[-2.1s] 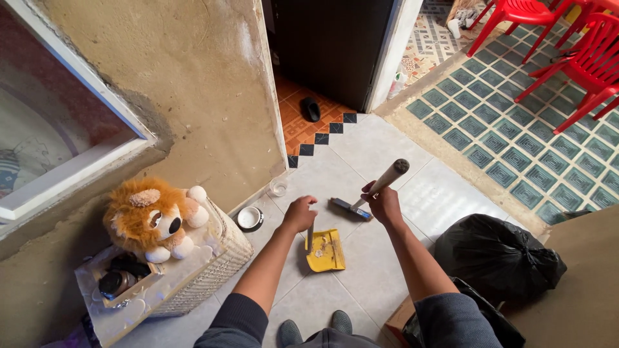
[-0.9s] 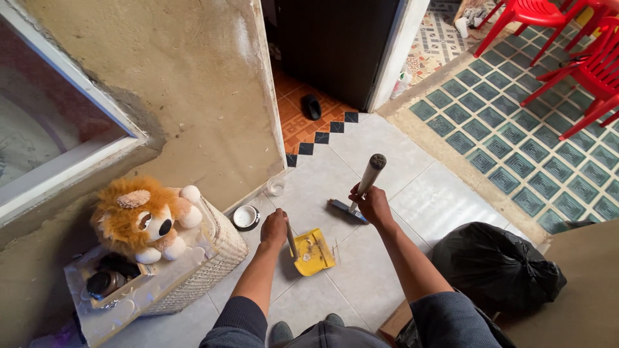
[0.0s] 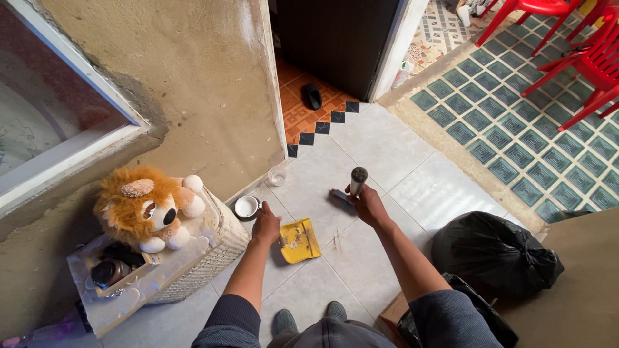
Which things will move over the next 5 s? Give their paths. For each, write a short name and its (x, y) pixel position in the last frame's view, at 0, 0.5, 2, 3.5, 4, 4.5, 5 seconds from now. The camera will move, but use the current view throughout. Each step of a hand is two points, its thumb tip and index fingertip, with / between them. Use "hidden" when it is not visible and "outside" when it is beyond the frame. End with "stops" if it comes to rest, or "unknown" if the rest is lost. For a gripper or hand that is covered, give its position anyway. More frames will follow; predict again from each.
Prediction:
wooden-handled broom: (355, 189) (344, 186) hidden (316, 271) (305, 274) hidden hidden
yellow long-handled dustpan: (298, 241) (286, 298) stops
left hand: (281, 217)/(265, 202) (352, 204)/(340, 164) (369, 219)/(341, 253) (350, 215)/(322, 247) (345, 211)/(316, 244) (348, 212)/(317, 245) (352, 221)/(320, 248)
right hand: (348, 196)/(348, 191) (351, 190)/(340, 194) (337, 202)/(321, 215) (330, 197)/(320, 211) (334, 203)/(325, 218) (321, 201)/(301, 204) (328, 201)/(313, 208)

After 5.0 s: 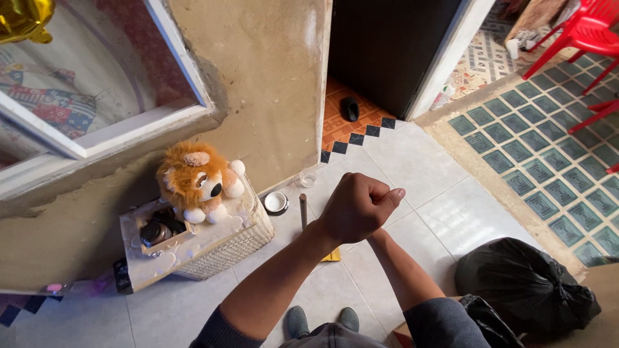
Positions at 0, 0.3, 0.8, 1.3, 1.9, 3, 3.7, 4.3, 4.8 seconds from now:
wooden-handled broom: hidden hidden (452, 212) (532, 229) (612, 246) outside (526, 295) stops
left hand: (400, 191)/(368, 212) (405, 188)/(372, 215) (507, 210)/(458, 229) outside outside outside outside (452, 159)/(444, 147) (360, 170)/(354, 161)
right hand: (366, 190)/(352, 195) (360, 190)/(347, 193) (437, 201)/(419, 203) (519, 226)/(532, 221) (594, 240)/(597, 236) outside (618, 256)/outside (437, 196)/(437, 192) (366, 198)/(367, 193)

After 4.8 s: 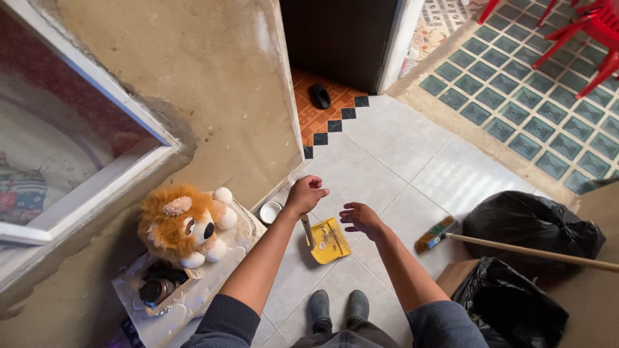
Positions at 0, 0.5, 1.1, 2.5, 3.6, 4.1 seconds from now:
yellow long-handled dustpan: (326, 241) (326, 241) (323, 237) (370, 245) (481, 297) (525, 306)
left hand: (328, 191)/(320, 182) (305, 208)/(298, 202) (308, 221)/(301, 213) (428, 191)/(410, 179) outside outside
right hand: (343, 216)/(343, 207) (319, 215)/(314, 205) (321, 221)/(315, 214) (372, 227)/(370, 216) (567, 328)/(557, 315) outside/(602, 342)

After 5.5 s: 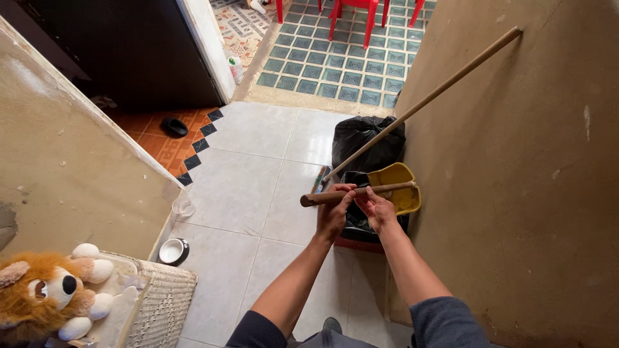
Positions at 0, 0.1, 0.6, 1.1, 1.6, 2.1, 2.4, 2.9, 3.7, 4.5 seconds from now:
yellow long-handled dustpan: (392, 189) (389, 189) (386, 187) (383, 187) (382, 189) (385, 190) (382, 193) (336, 198) (226, 234) (180, 198)
left hand: (353, 192)/(353, 189) (352, 194)/(352, 191) (347, 195)/(349, 193) (349, 196)/(350, 194) (348, 201)/(349, 198) (351, 199)/(354, 195) (359, 198)/(362, 194) (355, 191)/(353, 191) (246, 193)/(244, 183) (173, 142)/(166, 138)
right hand: (369, 187)/(365, 188) (368, 188)/(362, 189) (365, 189)/(360, 190) (364, 189)/(358, 191) (363, 191)/(359, 193) (375, 197)/(365, 191) (382, 198)/(371, 191) (363, 195)/(355, 191) (250, 210)/(250, 201) (191, 175)/(193, 171)

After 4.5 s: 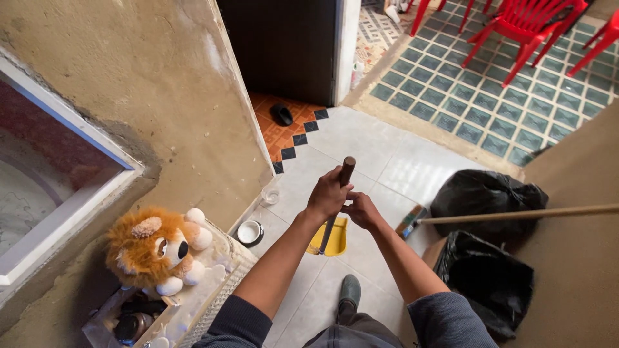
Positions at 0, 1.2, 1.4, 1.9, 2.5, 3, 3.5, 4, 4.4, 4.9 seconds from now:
yellow long-handled dustpan: (328, 235) (326, 159) (320, 149) (298, 136) (290, 134) (291, 136) (304, 136) stops
left hand: (352, 184)/(345, 178) (323, 109)/(318, 108) (313, 100)/(310, 98) (290, 98)/(288, 93) (281, 100)/(279, 96) (279, 99)/(275, 90) (292, 77)/(289, 65) (384, 78)/(386, 67) (482, 105)/(491, 94) (555, 121)/(585, 114)
right hand: (336, 208)/(337, 202) (333, 123)/(322, 110) (325, 107)/(313, 97) (301, 93)/(291, 85) (302, 89)/(295, 85) (305, 88)/(299, 84) (335, 81)/(331, 75) (426, 98)/(424, 89) (512, 142)/(515, 133) outside

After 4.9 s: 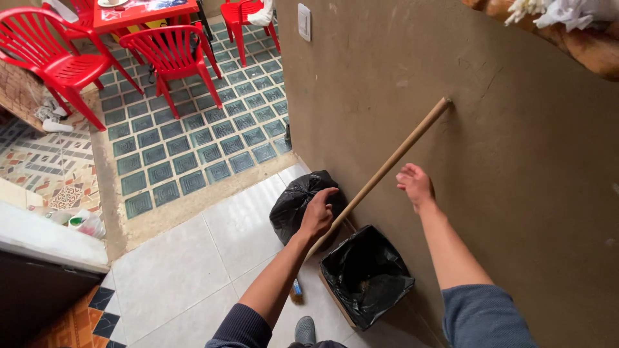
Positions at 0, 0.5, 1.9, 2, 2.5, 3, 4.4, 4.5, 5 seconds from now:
wooden-handled broom: (365, 190) (362, 193) (239, 203) (234, 198) (230, 160) (254, 142) (192, 183) (181, 192) (158, 193)
left hand: (326, 207)/(334, 188) (319, 195)/(331, 175) (184, 221)/(181, 210) (170, 208)/(169, 199) (149, 137)/(150, 142) (164, 90)/(179, 111) (103, 84)/(98, 99) (87, 90)/(83, 106) (85, 141)/(95, 165)
right hand: (399, 174)/(405, 164) (386, 157)/(391, 144) (193, 245)/(191, 234) (183, 236)/(181, 223) (173, 175)/(172, 159) (206, 143)/(210, 134) (152, 164)/(151, 164) (142, 173)/(143, 174) (117, 188)/(114, 188)

